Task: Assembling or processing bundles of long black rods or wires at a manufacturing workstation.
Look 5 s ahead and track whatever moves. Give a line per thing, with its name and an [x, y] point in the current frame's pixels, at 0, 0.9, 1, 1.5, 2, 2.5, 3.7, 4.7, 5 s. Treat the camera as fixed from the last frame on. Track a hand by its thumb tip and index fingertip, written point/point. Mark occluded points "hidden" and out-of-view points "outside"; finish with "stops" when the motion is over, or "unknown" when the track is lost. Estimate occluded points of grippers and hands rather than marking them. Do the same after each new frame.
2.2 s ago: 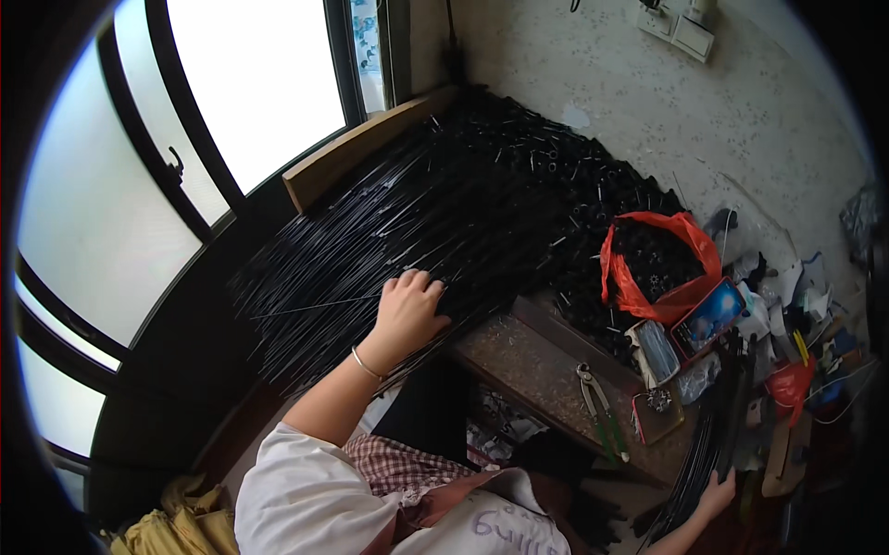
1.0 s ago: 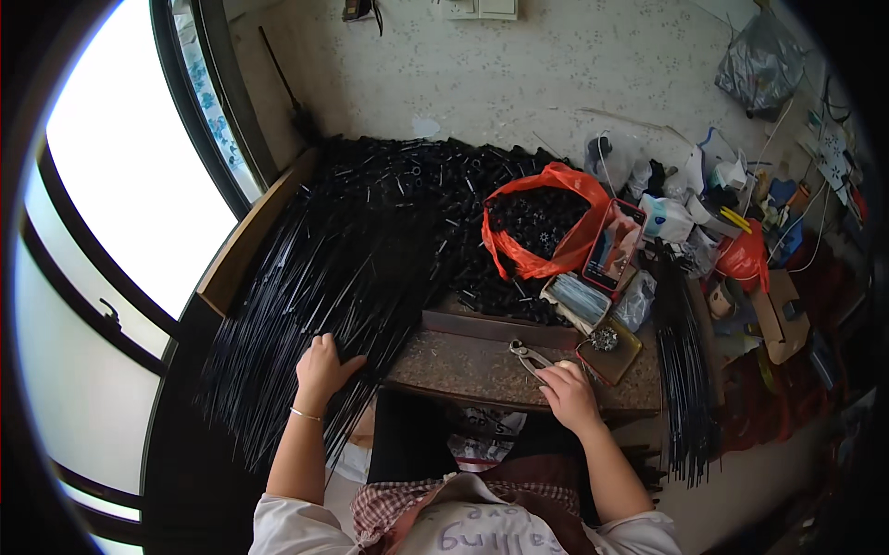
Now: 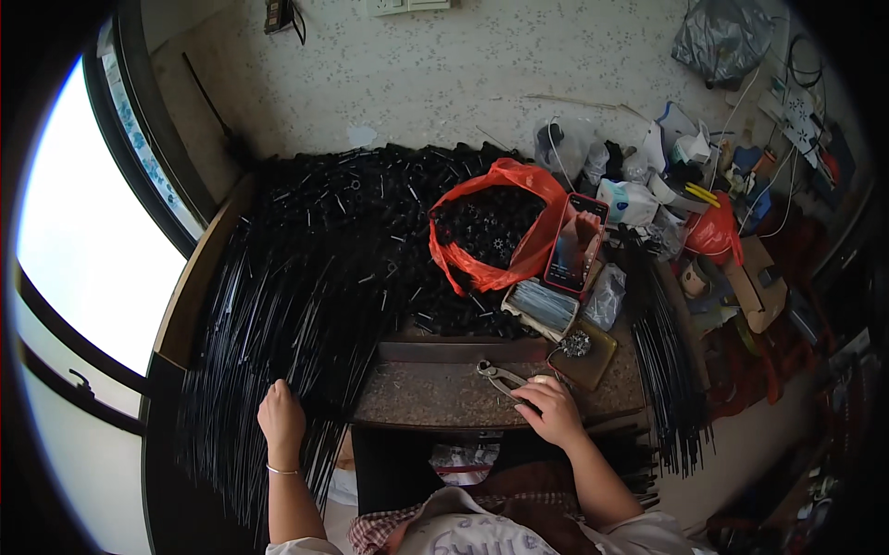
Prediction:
bundle of black umbrella ribs: [285, 368] [146, 344] [151, 318] [284, 376] [318, 404] [351, 367] [444, 416] [431, 397] [422, 393]
left hand: [303, 410]/[294, 410] [187, 371]/[190, 369] [187, 320]/[197, 321] [358, 423]/[340, 432] [347, 460]/[360, 431] [373, 465]/[388, 419] [450, 465]/[451, 450] [435, 457]/[451, 446] [435, 453]/[455, 443]
right hand: [530, 421]/[529, 408] [532, 481]/[530, 468] [526, 489]/[524, 476] [506, 525]/[501, 514] [400, 554]/[392, 524] [403, 510]/[401, 485] [475, 327]/[463, 333] [441, 380]/[456, 364] [420, 377]/[428, 352]

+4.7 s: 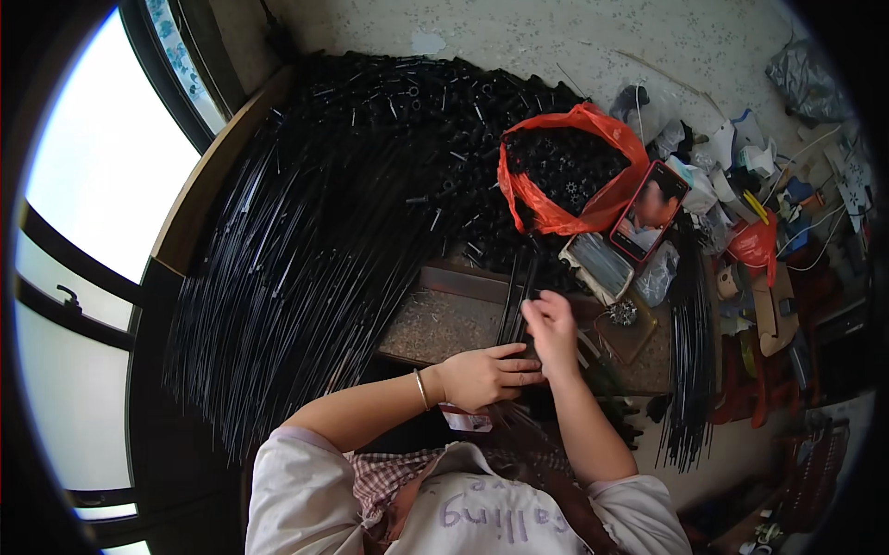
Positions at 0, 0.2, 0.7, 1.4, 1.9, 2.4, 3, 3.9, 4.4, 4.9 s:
bundle of black umbrella ribs: [513, 340] [510, 334] [524, 350] [565, 384] [603, 334] [662, 345] [580, 384] [525, 420] [515, 361] [511, 377]
thin metal tie wire: hidden hidden hidden hidden hidden hidden [639, 425] [598, 466] [546, 468] hidden
left hand: [507, 414]/[527, 402] [511, 411]/[536, 400] [530, 421]/[552, 394] [571, 445]/[592, 408] [638, 451]/[651, 427] [676, 444]/[688, 423] [629, 457]/[639, 436] [597, 509]/[612, 476] [549, 447]/[553, 404] [505, 447]/[535, 397]
right hand: [533, 321]/[550, 305] [517, 314]/[525, 285] [540, 423]/[533, 404] [609, 460]/[595, 425] [650, 288]/[652, 278] [659, 300]/[663, 300] [658, 454]/[666, 447] [630, 492]/[624, 494] [596, 483]/[580, 489] [634, 288]/[635, 284]

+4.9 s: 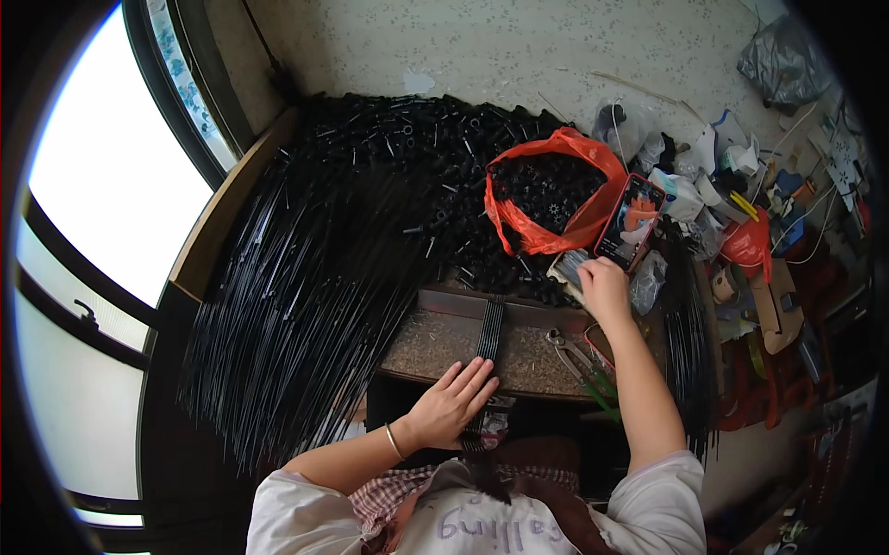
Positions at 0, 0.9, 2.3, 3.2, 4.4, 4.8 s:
bundle of black umbrella ribs: [483, 375] [482, 338] [477, 344] [478, 369] [470, 364] [467, 378]
thin metal tie wire: hidden [509, 272] [506, 278] hidden hidden [486, 303]
left hand: [482, 440]/[505, 392] [478, 380]/[498, 349] [474, 394]/[493, 352] [472, 421]/[495, 384] [465, 405]/[488, 377] [466, 431]/[484, 393]
right hand: [587, 288]/[589, 284] [531, 287]/[527, 283] [535, 297]/[526, 292] [585, 285]/[588, 285] [535, 300]/[536, 295] [506, 318]/[501, 311]

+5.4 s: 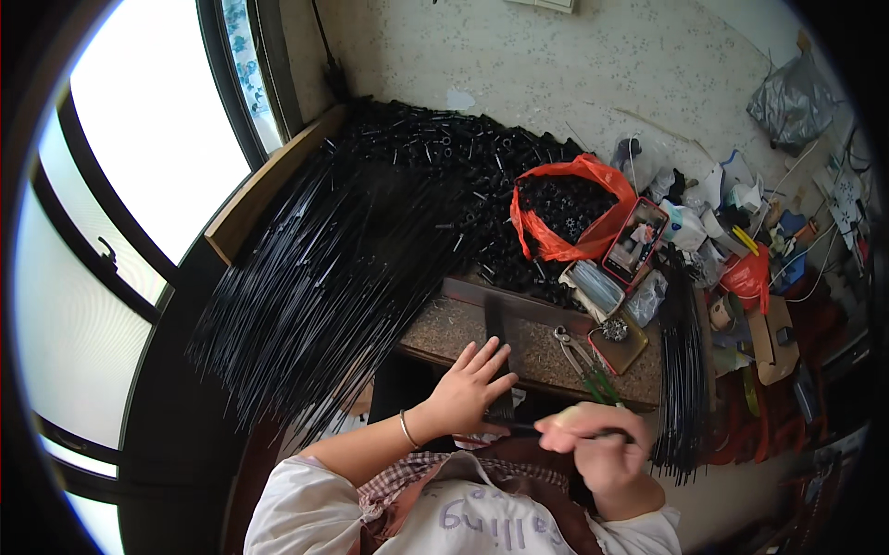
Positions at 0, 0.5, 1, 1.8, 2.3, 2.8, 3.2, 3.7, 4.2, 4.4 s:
bundle of black umbrella ribs: [501, 409] [475, 327] [660, 302] [566, 310] [576, 299] [528, 364] [508, 412] [516, 431] [504, 417] [502, 407]
black plastic runner sleeve: hidden hidden hidden hidden hidden [477, 161] [478, 233] [476, 334] [475, 348] [472, 338]
thin metal tie wire: hidden hidden hidden [590, 278] [582, 295] [572, 315] hidden hidden hidden hidden
left hand: [510, 431]/[520, 384] [513, 333]/[515, 358] [614, 417]/[623, 395] [552, 166]/[541, 157] [540, 157]/[539, 154] [496, 182]/[485, 179] [456, 252]/[453, 254] [499, 351]/[491, 344] [504, 372]/[513, 362] [503, 361]/[511, 353]
right hand: [615, 449]/[582, 440] [503, 437]/[471, 443] [696, 294]/[675, 282] [585, 288]/[574, 288] [589, 282]/[580, 281] [560, 329]/[549, 328] [541, 370]/[536, 364] [549, 392]/[543, 389] [529, 377]/[537, 370] [524, 371]/[532, 364]

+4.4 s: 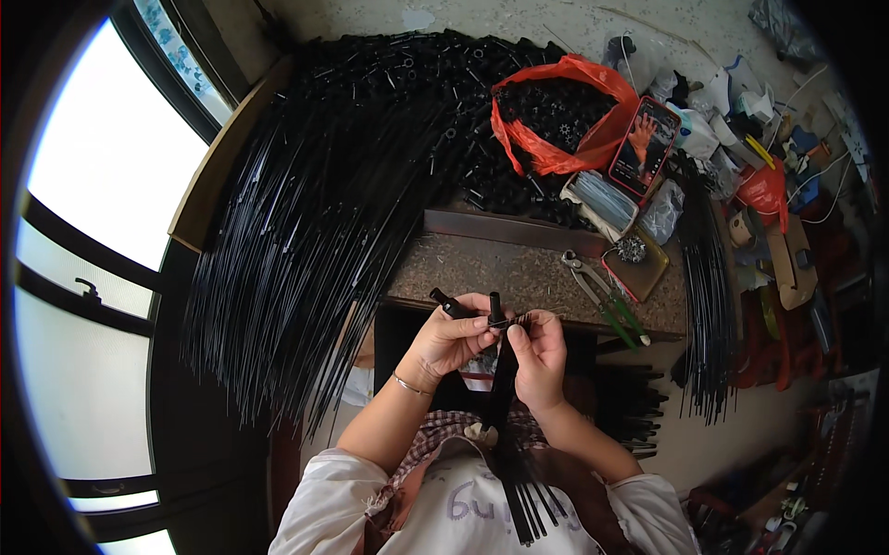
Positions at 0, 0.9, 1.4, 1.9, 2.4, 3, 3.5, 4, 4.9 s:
bundle of black umbrella ribs: [499, 395] [500, 386] [498, 380] [501, 378] [504, 384] [521, 390] [515, 411] [516, 411] [469, 429]
black plastic runner sleeve: [447, 304] [450, 294] [445, 298] [446, 298] [459, 303] [475, 304] [524, 286] [520, 290] [496, 340]
black plastic notched cap: [496, 312] [498, 298] [493, 300] [497, 297] [496, 302] [512, 305] [520, 331] [518, 334] [486, 368]
left hand: [493, 332]/[504, 319] [495, 318]/[503, 306] [495, 322]/[495, 306] [495, 319]/[499, 300] [506, 331]/[504, 313] [513, 338]/[513, 324] [574, 319]/[579, 299] [542, 339]/[543, 311] [497, 403]/[493, 359]
right hand: [524, 342]/[534, 330] [525, 331]/[535, 319] [521, 327]/[531, 313] [522, 325]/[531, 312] [523, 327]/[523, 321] [540, 334]/[517, 329] [534, 364]/[529, 365] [535, 364]/[526, 362] [504, 386]/[496, 371]

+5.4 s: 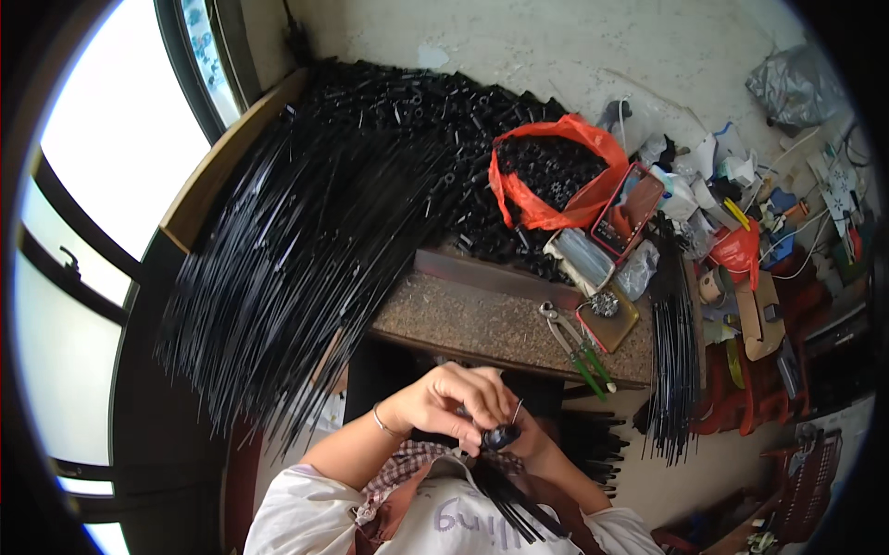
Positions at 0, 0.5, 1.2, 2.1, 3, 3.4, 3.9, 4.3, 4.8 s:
bundle of black umbrella ribs: [493, 465] [559, 412] [512, 438] [521, 376] [482, 405] [405, 410] [444, 381] [422, 417] [419, 417]
green-handled pincers: [575, 347] [575, 347] [575, 347] [575, 347] [554, 360] [527, 389] [524, 372] [543, 375] [524, 397]
black plastic runner sleeve: [500, 437] [599, 350] [527, 413] [524, 340] [506, 376] [424, 384] [468, 347] [447, 387] [444, 389]
left hand: [494, 448]/[501, 433] [566, 445]/[574, 368] [533, 464]/[544, 435] [545, 392]/[551, 380] [544, 478]/[532, 354] [502, 518]/[467, 343] [539, 494]/[507, 366] [517, 535]/[504, 414] [504, 530]/[498, 431]
right hand: [498, 447]/[487, 437] [581, 422]/[573, 409] [525, 462]/[536, 441] [543, 395]/[561, 378] [585, 501]/[584, 489] [597, 525]/[594, 504] [570, 484]/[579, 454] [575, 489]/[585, 469] [544, 506]/[542, 491]

